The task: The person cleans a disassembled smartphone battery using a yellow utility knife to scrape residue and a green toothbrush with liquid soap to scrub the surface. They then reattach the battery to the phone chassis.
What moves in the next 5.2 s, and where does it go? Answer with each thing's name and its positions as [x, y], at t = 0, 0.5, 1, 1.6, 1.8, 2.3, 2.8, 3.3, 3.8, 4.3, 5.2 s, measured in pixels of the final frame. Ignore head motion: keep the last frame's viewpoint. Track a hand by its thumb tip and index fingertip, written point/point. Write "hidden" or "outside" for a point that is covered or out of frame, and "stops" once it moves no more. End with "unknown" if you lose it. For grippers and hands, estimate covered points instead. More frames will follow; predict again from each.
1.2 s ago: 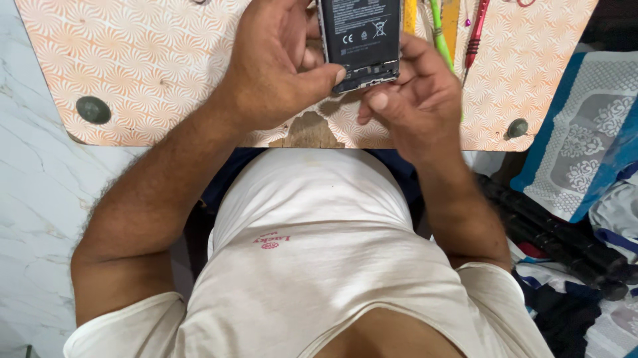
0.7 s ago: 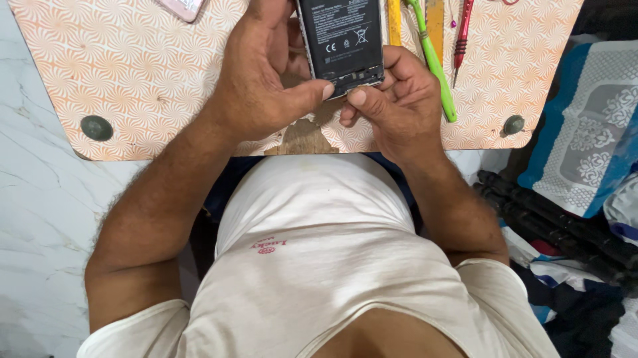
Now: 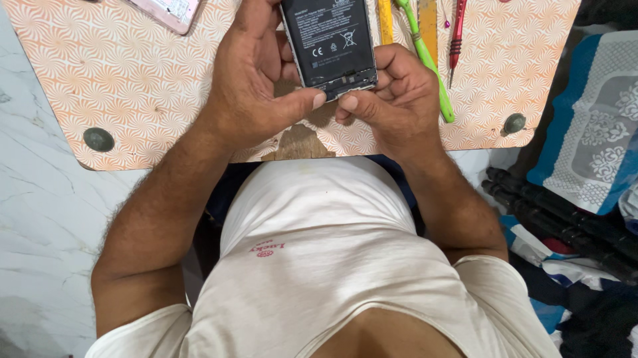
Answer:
opened smartphone with black battery: [330, 43] [330, 40] [321, 21] [321, 18] [313, 19] [355, 4] outside outside outside [292, 5] [307, 7]
left hand: [326, 95]/outside [325, 93]/outside [321, 73]/outside [304, 50]/outside [318, 65]/outside [336, 46]/[335, 41] [375, 13]/outside outside [349, 18]/outside [302, 49]/outside [305, 69]/outside
right hand: [350, 95]/[356, 70] [345, 91]/[355, 64] [317, 87]/[379, 24] [325, 82]/[379, 14] [321, 83]/[369, 15] [389, 29]/[422, 1] [312, 99]/[321, 98] [149, 239]/[85, 263] [242, 163]/[212, 149] [326, 64]/outside [332, 53]/[334, 5]

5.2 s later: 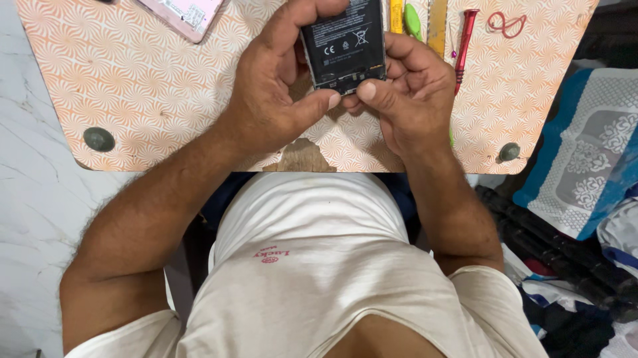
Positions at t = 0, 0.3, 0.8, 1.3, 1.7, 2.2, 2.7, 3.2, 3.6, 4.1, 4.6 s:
opened smartphone with black battery: [344, 38] [342, 36] [336, 41] [336, 43] [336, 42] [336, 43] [338, 46] stops
left hand: [337, 97]/[334, 16] [340, 98]/[334, 14] [337, 99]/[326, 1] [341, 96]/[325, 19] [341, 93]/[328, 22] [341, 93]/[329, 26] [324, 85]/[320, 16] [337, 97]/[328, 28] [336, 93]/[328, 32] [335, 95]/[335, 15] [325, 89]/[336, 14]
right hand: [363, 82]/[368, 36] [363, 80]/[368, 42] [347, 101]/[370, 38] [356, 86]/[367, 40] [357, 86]/[366, 47] [356, 82]/[367, 55] [370, 94]/[367, 49] [365, 81]/[365, 58] [374, 100]/[369, 48] [372, 110]/[374, 57] [370, 92]/[403, 47]

